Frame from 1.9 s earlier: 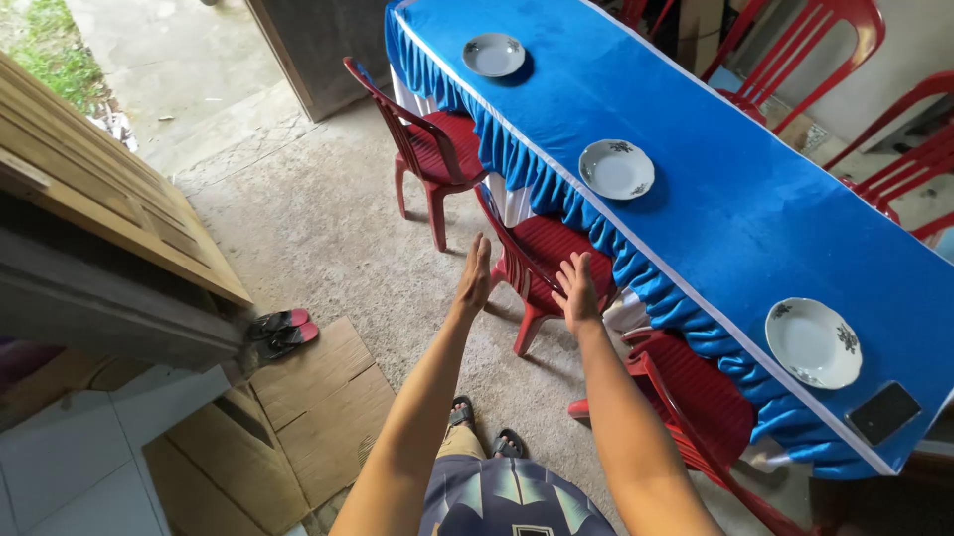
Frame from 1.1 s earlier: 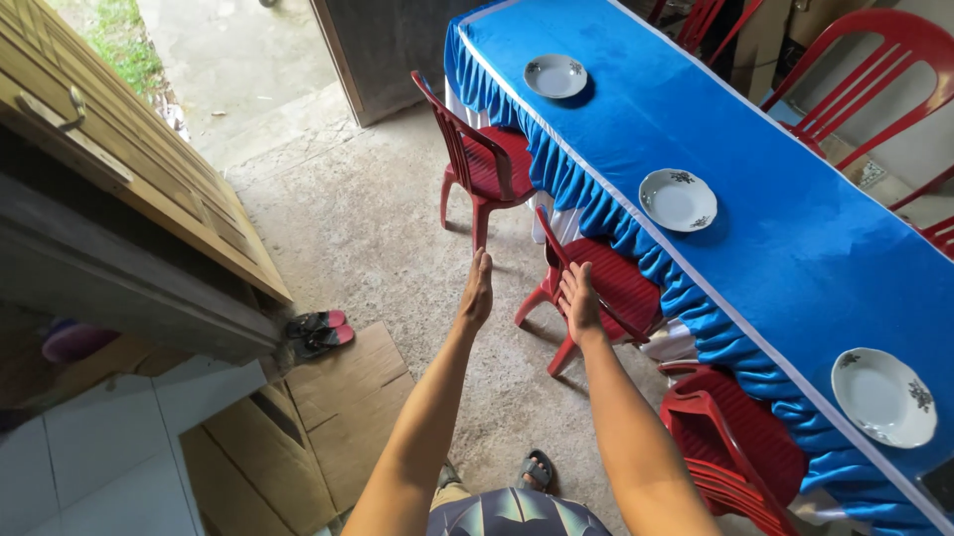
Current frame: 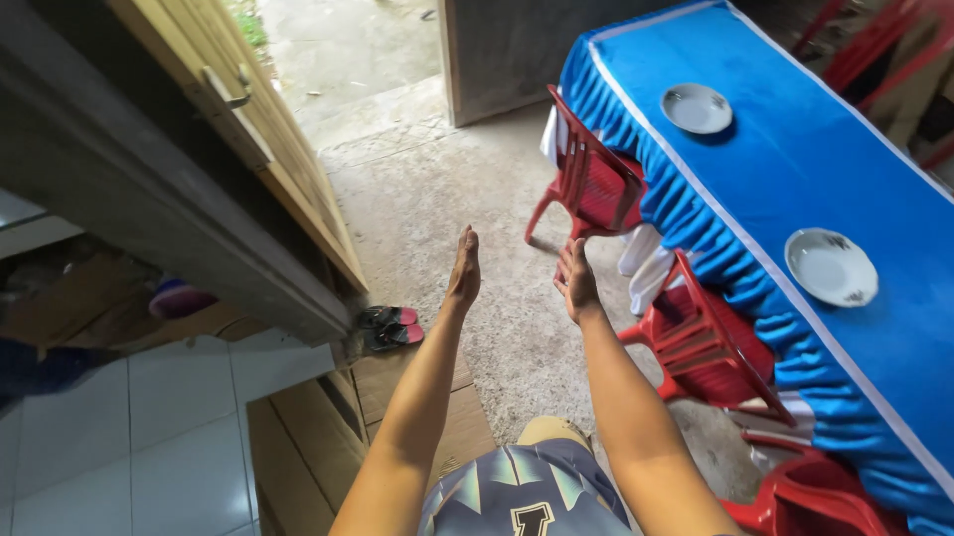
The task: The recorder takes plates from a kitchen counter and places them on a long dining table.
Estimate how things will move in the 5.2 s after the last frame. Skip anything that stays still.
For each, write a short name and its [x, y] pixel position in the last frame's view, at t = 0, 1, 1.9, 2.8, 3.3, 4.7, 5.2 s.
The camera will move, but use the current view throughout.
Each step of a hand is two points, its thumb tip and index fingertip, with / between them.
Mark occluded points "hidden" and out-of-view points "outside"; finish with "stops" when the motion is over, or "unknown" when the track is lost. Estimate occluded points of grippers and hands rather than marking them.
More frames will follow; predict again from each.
left hand: [470, 235]/[468, 225] [352, 286]/[346, 279] [86, 403]/[92, 399] outside outside outside outside
right hand: [584, 241]/[570, 240] [437, 234]/[425, 242] [186, 286]/[198, 293] outside outside outside outside

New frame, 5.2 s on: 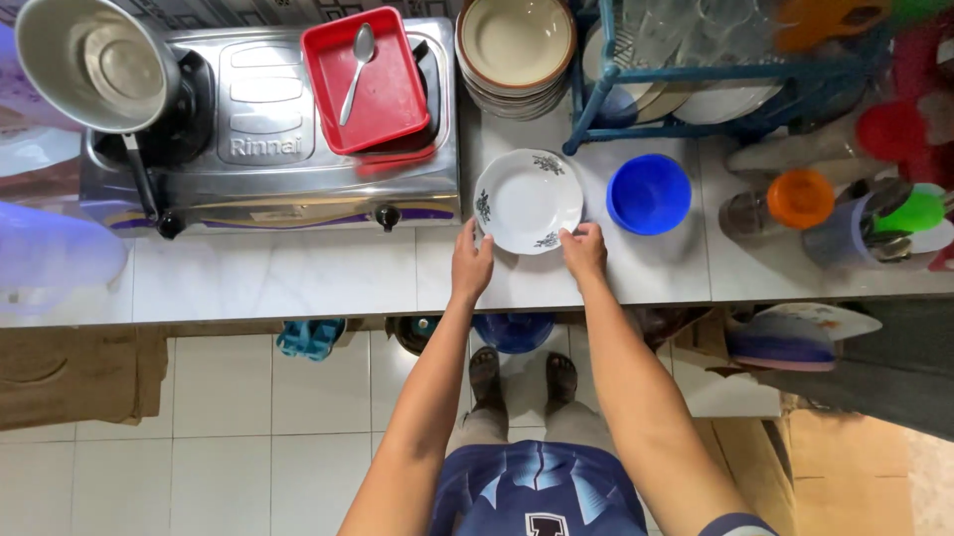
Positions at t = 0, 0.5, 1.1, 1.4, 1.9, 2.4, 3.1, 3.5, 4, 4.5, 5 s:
white plate with dark floral pattern: [528, 201] [536, 211] [546, 234] [540, 246] [553, 233] [564, 243] [604, 287] [662, 366] [775, 503] outside outside
left hand: [488, 236]/[473, 217] [500, 246]/[489, 224] [542, 247]/[527, 220] [562, 264]/[552, 222] [570, 288]/[584, 248] [517, 241]/[512, 218] [578, 308]/[573, 282] [665, 423]/[656, 384] outside outside outside
right hand: [560, 231]/[579, 227] [561, 238]/[577, 238] [573, 262]/[578, 254] [574, 279]/[578, 268] [594, 275]/[601, 271] [636, 272]/[631, 254] [723, 362]/[692, 324] [803, 511]/[774, 454] outside outside outside

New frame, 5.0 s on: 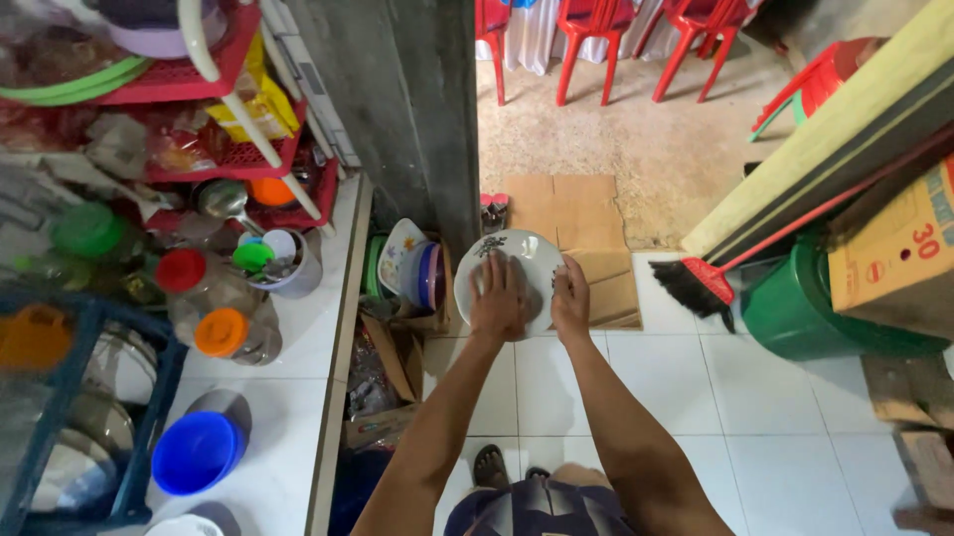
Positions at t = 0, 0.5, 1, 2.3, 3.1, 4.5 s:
white plate with dark floral pattern: [511, 283] [572, 233] [631, 154] outside outside outside
left hand: [525, 298]/[506, 259] [592, 264]/[597, 249] [595, 132]/[578, 129] outside outside outside
right hand: [559, 270]/[558, 257] [625, 228]/[622, 218] [681, 141]/[675, 137] outside outside outside

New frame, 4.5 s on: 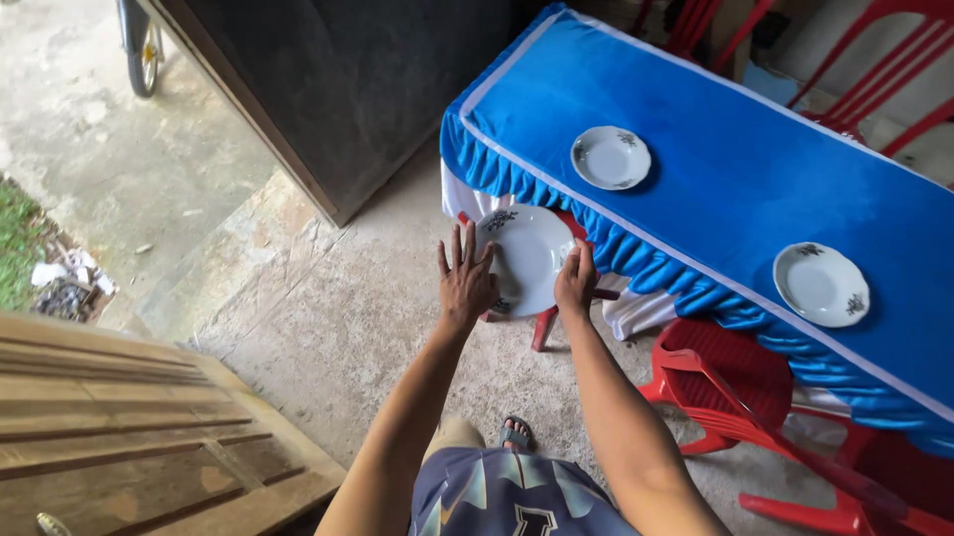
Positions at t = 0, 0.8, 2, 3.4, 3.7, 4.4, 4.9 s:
white plate with dark floral pattern: [523, 261] [414, 125] [422, 8] [563, 37] [569, 43] [584, 60] [595, 76]
left hand: [486, 279]/[490, 242] [377, 124]/[366, 114] outside outside/[569, 17] [568, 5]/[573, 29] [597, 16]/[598, 43] [607, 34]/[610, 56]
right hand: [575, 248]/[574, 237] [465, 121]/[465, 116] [458, 5]/[465, 13] [584, 56]/[582, 68] [585, 56]/[587, 70] [583, 85]/[582, 98] [591, 102]/[593, 114]

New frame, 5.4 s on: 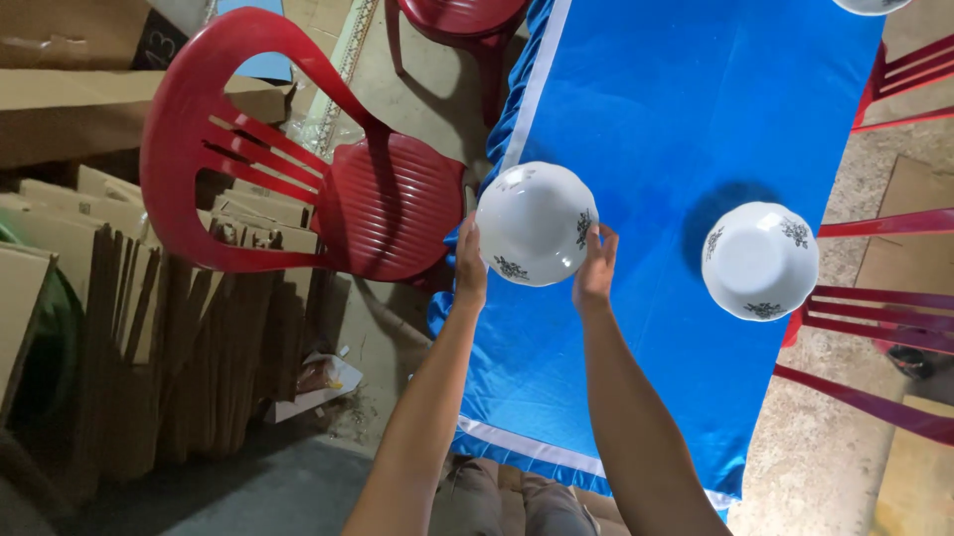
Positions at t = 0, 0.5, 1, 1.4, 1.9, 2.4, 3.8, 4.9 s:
white plate with dark floral pattern: [537, 223] [531, 216] [530, 210] [528, 204] [527, 208] [530, 202] [483, 81] [483, 81]
left hand: [470, 223]/[476, 209] [483, 220]/[472, 206] [531, 215]/[497, 184] [535, 200]/[520, 174] [483, 208]/[477, 213] [487, 214]/[468, 188] [665, 308]/[657, 280] unknown
right hand: [596, 227]/[591, 223] [570, 228]/[592, 211] [576, 238]/[594, 207] [572, 232]/[592, 202] [573, 228]/[591, 204] [573, 237]/[587, 214] [704, 318]/[689, 314] [803, 458]/[765, 413]

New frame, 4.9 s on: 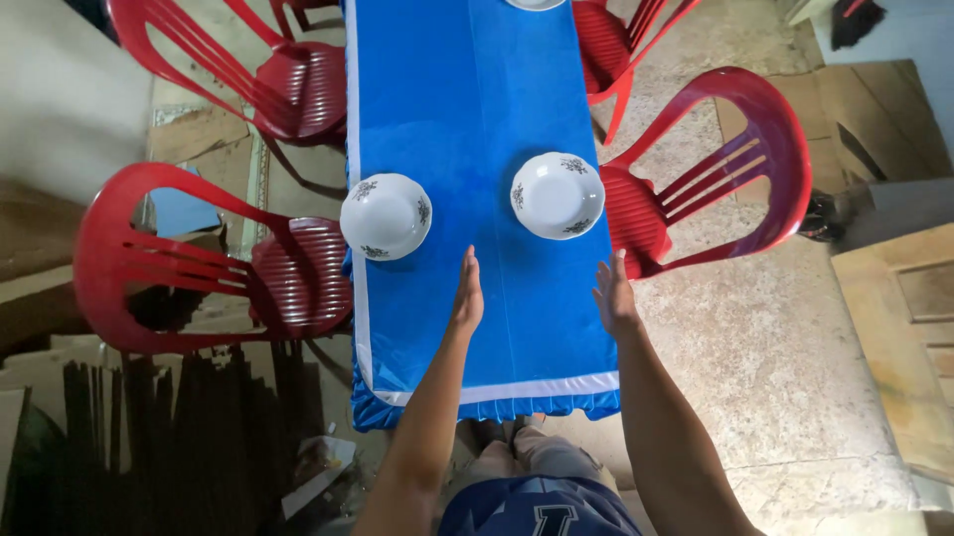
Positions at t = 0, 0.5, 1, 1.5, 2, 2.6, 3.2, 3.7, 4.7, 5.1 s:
right hand: [623, 253]/[612, 253] [685, 240]/[662, 240] [839, 177]/[792, 181] outside/[893, 128] outside/[932, 39] outside outside outside outside outside

